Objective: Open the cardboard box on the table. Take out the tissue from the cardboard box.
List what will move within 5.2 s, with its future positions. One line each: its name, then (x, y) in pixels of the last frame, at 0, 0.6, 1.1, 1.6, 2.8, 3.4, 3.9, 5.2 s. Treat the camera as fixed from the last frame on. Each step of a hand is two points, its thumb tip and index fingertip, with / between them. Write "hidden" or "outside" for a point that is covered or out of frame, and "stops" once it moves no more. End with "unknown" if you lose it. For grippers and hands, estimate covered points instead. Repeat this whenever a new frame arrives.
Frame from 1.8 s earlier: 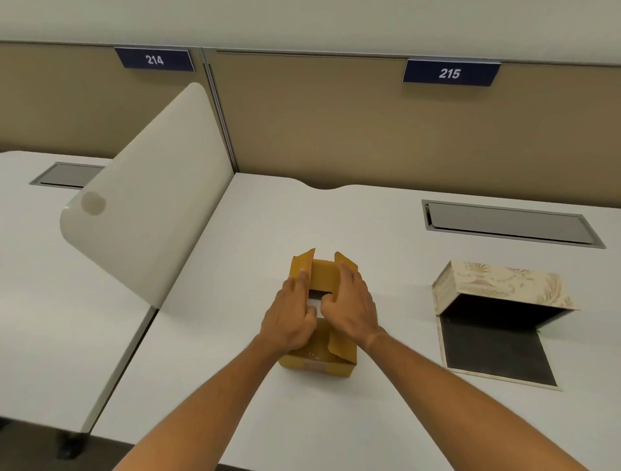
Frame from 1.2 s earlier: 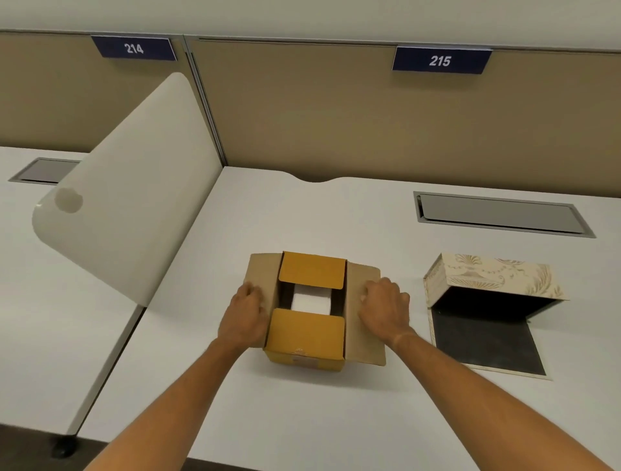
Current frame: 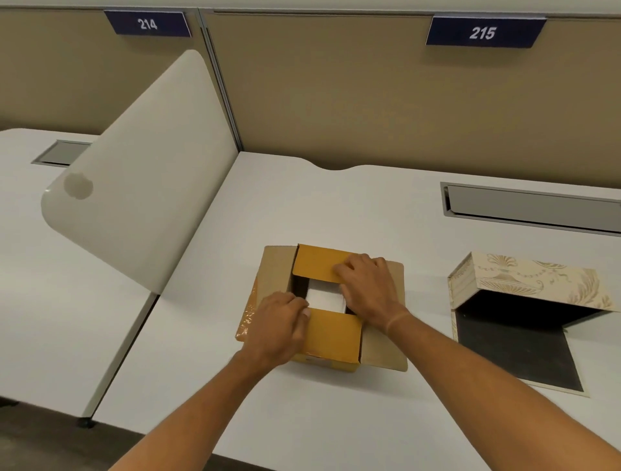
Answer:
stack of white tissues: (326, 296) (326, 296) (326, 296) (326, 296) (320, 302) (320, 302) (321, 292) (475, 365)
left hand: (308, 306)/(308, 306) (304, 405)/(313, 360) (304, 383)/(311, 364) (312, 335)/(304, 297) (298, 299)/(283, 264) (300, 300)/(288, 267) (293, 291)/(285, 266) (434, 359)/(417, 331)
right hand: (346, 282)/(339, 271) (346, 252)/(349, 243) (359, 258)/(352, 260) (344, 264)/(346, 250) (318, 279)/(328, 296) (318, 278)/(318, 292) (319, 268)/(316, 276) (486, 306)/(465, 305)

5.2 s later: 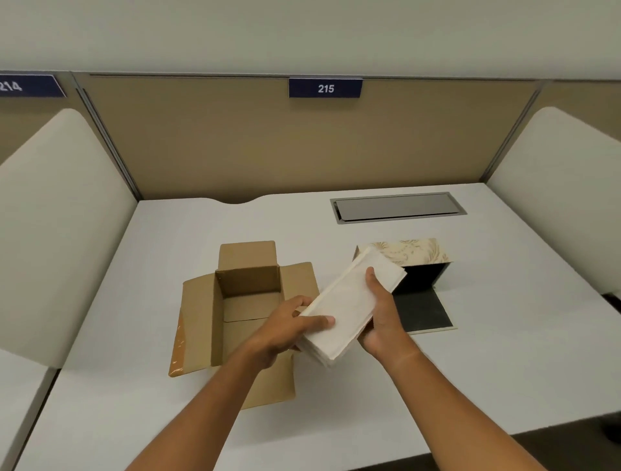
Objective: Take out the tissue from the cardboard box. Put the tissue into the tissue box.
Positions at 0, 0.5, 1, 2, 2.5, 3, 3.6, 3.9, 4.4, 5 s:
stack of white tissues: (349, 305) (396, 316) (437, 314) (419, 300) (413, 300) stops
left hand: (334, 320)/(322, 308) (359, 299)/(356, 303) (387, 297)/(390, 305) (386, 293)/(372, 298) (383, 292)/(371, 298) (384, 292)/(369, 301) (388, 292)/(370, 305) stops
right hand: (362, 273)/(354, 281) (427, 305)/(415, 307) (460, 293)/(447, 308) (439, 286)/(434, 292) (434, 287)/(431, 292) (433, 288)/(435, 295) (433, 288)/(442, 296) (432, 288)/(442, 295) (433, 287)/(440, 297) (434, 285)/(437, 295)

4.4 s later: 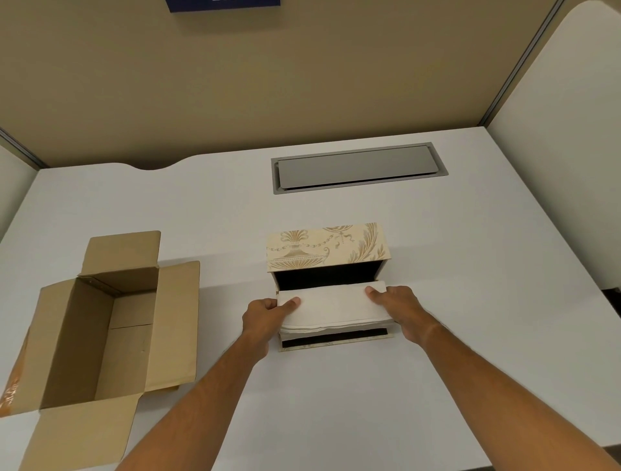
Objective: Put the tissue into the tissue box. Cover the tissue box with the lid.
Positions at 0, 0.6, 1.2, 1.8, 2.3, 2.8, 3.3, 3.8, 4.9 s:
cream patterned tissue box with hinged lid: (328, 258) (328, 258) (328, 258) (328, 258) (328, 258) (328, 258) (328, 258) (326, 255) (330, 275)
left hand: (299, 299)/(290, 308) (297, 298)/(288, 307) (304, 301)/(275, 276) (333, 343)/(320, 274) (321, 341)/(315, 291) (321, 338)/(316, 289) (331, 325)/(314, 275) (268, 250)/(270, 255) (271, 283)/(270, 289)
right hand: (365, 287)/(374, 300) (366, 286)/(370, 297) (356, 295)/(382, 273) (344, 342)/(326, 275) (344, 330)/(327, 285) (343, 331)/(326, 284) (340, 301)/(342, 265) (375, 237)/(385, 231) (384, 265)/(391, 266)

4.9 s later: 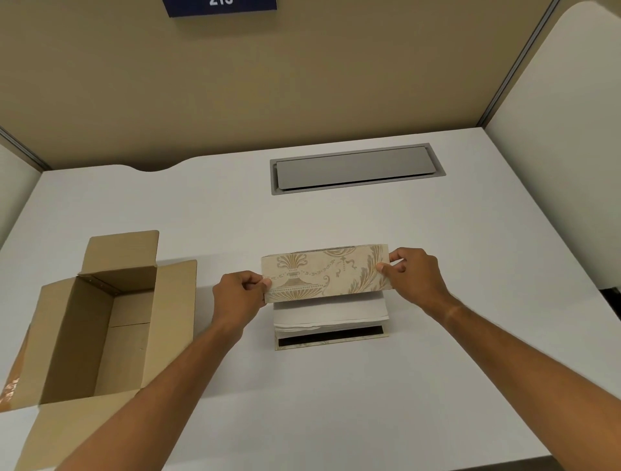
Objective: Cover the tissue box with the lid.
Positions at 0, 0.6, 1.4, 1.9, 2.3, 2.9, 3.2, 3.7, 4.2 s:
stack of white tissues: (330, 311) (329, 305) (330, 305) (330, 306) (331, 314) (331, 320) stops
left hand: (267, 281)/(266, 287) (359, 355)/(352, 313) (357, 341)/(345, 301) (368, 359)/(348, 314) (373, 359)/(349, 311) (358, 372)/(345, 325) (342, 364)/(335, 333) (323, 330)/(317, 288) (311, 289)/(320, 261)
right hand: (379, 264)/(385, 265) (375, 250)/(383, 250) (375, 253)/(385, 254) (378, 260)/(384, 260) (381, 272)/(387, 271) (383, 290)/(392, 291) (384, 291)/(393, 294) (384, 294)/(392, 296) (340, 352)/(337, 334)

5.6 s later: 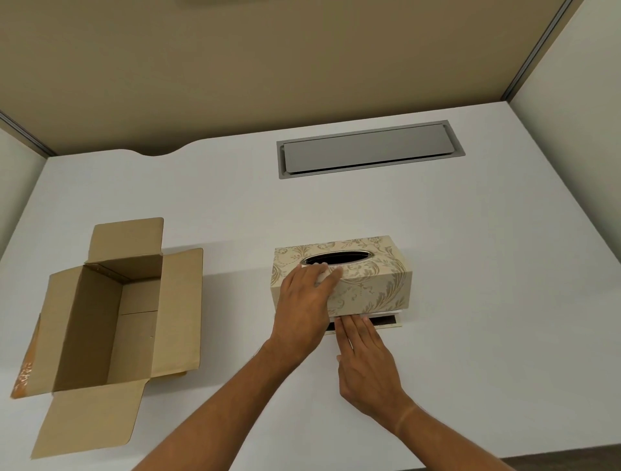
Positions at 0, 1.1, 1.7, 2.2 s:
cream patterned tissue box with hinged lid: (341, 277) (342, 281) (342, 286) (342, 295)
left hand: (328, 311)/(334, 273) (333, 325)/(335, 284) (314, 283)/(315, 271) (311, 301)/(295, 269)
right hand: (344, 364)/(341, 324) (351, 367)/(347, 332) (382, 280)/(388, 261) (379, 298)/(388, 271)

